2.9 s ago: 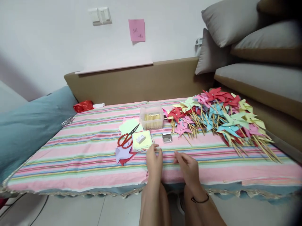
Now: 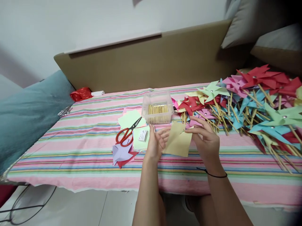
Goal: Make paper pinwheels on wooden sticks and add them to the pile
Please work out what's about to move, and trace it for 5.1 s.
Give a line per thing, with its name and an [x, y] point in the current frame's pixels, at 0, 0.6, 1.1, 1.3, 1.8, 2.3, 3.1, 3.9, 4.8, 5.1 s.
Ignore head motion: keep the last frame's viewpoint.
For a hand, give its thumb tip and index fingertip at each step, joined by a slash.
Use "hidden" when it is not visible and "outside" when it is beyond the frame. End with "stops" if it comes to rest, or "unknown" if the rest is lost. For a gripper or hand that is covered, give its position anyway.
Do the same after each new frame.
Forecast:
pale yellow slit paper square: [178, 139] [172, 131] [176, 131] [179, 132] [177, 131] [173, 131] [175, 132] [173, 130] [174, 133] [174, 134]
left hand: [153, 122]/[173, 129] [170, 130]/[169, 129] [166, 130]/[165, 129] [165, 131]/[166, 132] [165, 129]/[169, 126] [171, 135]/[170, 127] [175, 136]/[173, 127] [172, 131]/[170, 127] [170, 128]/[163, 122] [163, 124]/[167, 126]
right hand: [191, 131]/[185, 132] [183, 127]/[181, 130] [185, 130]/[186, 131] [190, 129]/[188, 130] [190, 131]/[189, 129] [184, 134]/[183, 132] [184, 129]/[184, 128] [176, 131]/[181, 125] stops

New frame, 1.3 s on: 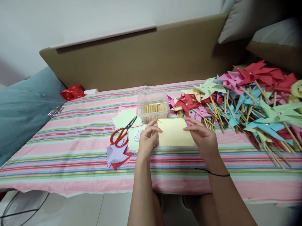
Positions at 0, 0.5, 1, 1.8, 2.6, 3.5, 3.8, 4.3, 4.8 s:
pale yellow slit paper square: [175, 132] [173, 131] [169, 131] [171, 132] [169, 130] [170, 133] stops
left hand: [160, 131]/[161, 133] [160, 129]/[165, 126] [167, 135]/[166, 127] [171, 136]/[169, 127] [168, 131]/[166, 127] [166, 128]/[159, 121] [158, 124]/[163, 126] [170, 130]/[166, 128] [172, 132]/[164, 126]
right hand: [186, 129]/[184, 130] [187, 130]/[185, 129] [181, 134]/[179, 132] [180, 129]/[180, 128] [172, 131]/[178, 125] [172, 131]/[181, 122] [173, 132]/[180, 124] stops

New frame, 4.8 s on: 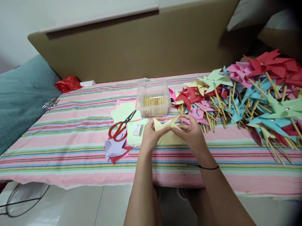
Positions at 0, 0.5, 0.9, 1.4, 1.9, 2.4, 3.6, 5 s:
left hand: [172, 127]/[164, 121] [173, 127]/[164, 122] [175, 133]/[164, 121] [173, 131]/[164, 122] [171, 128]/[158, 121] [170, 128]/[158, 119] [171, 128]/[157, 119] [173, 127]/[170, 129]

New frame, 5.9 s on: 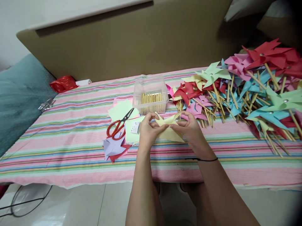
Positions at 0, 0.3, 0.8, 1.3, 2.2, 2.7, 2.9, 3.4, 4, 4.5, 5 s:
pale yellow slit paper square: [169, 126] [168, 126] [167, 126] [167, 124] [172, 134] [168, 124] [168, 123] [169, 125] [166, 123] stops
left hand: [170, 124]/[157, 121] [169, 123]/[152, 113] [168, 123]/[149, 108] [167, 123]/[153, 114] [171, 136]/[165, 121] [167, 125]/[154, 118] [168, 124]/[155, 118] [170, 126]/[157, 117] [165, 124]/[151, 117] [164, 122]/[150, 117] [167, 123]/[152, 117]
right hand: [170, 124]/[179, 114] [170, 122]/[179, 112] [168, 123]/[179, 112] [169, 122]/[180, 111] [171, 135]/[173, 117] [172, 122]/[179, 110] [168, 123]/[179, 109] [169, 126]/[179, 111] [175, 118]/[179, 114] [168, 123]/[169, 122] [168, 124]/[172, 123]

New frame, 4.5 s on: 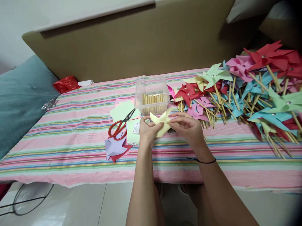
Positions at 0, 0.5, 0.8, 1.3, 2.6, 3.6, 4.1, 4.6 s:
pale yellow slit paper square: [164, 122] [165, 123] [168, 125] [169, 127] [171, 125] [167, 127] [149, 119] [153, 120]
left hand: [165, 123]/[151, 117] [168, 124]/[153, 117] [170, 125]/[155, 117] [171, 127]/[157, 117] [172, 126]/[159, 113] [171, 126]/[156, 116] [149, 118]/[135, 116] [154, 119]/[140, 115]
right hand: [170, 124]/[170, 122] [169, 124]/[173, 124] [170, 125]/[178, 119] [170, 127]/[176, 118] [172, 126]/[179, 117] [168, 125]/[176, 114] [177, 125]/[175, 127] [178, 126]/[176, 129]

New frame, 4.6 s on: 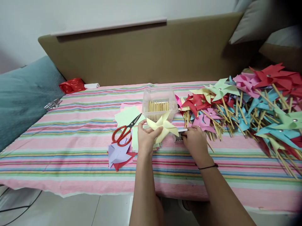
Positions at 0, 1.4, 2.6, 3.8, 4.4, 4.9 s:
pale yellow slit paper square: [163, 127] [163, 128] [171, 130] [175, 129] stops
left hand: [164, 126]/[149, 121] [165, 127]/[149, 121] [177, 129]/[159, 121] [179, 130]/[161, 119] stops
right hand: [186, 135]/[183, 138] [181, 133]/[178, 137] [179, 130]/[179, 131] stops

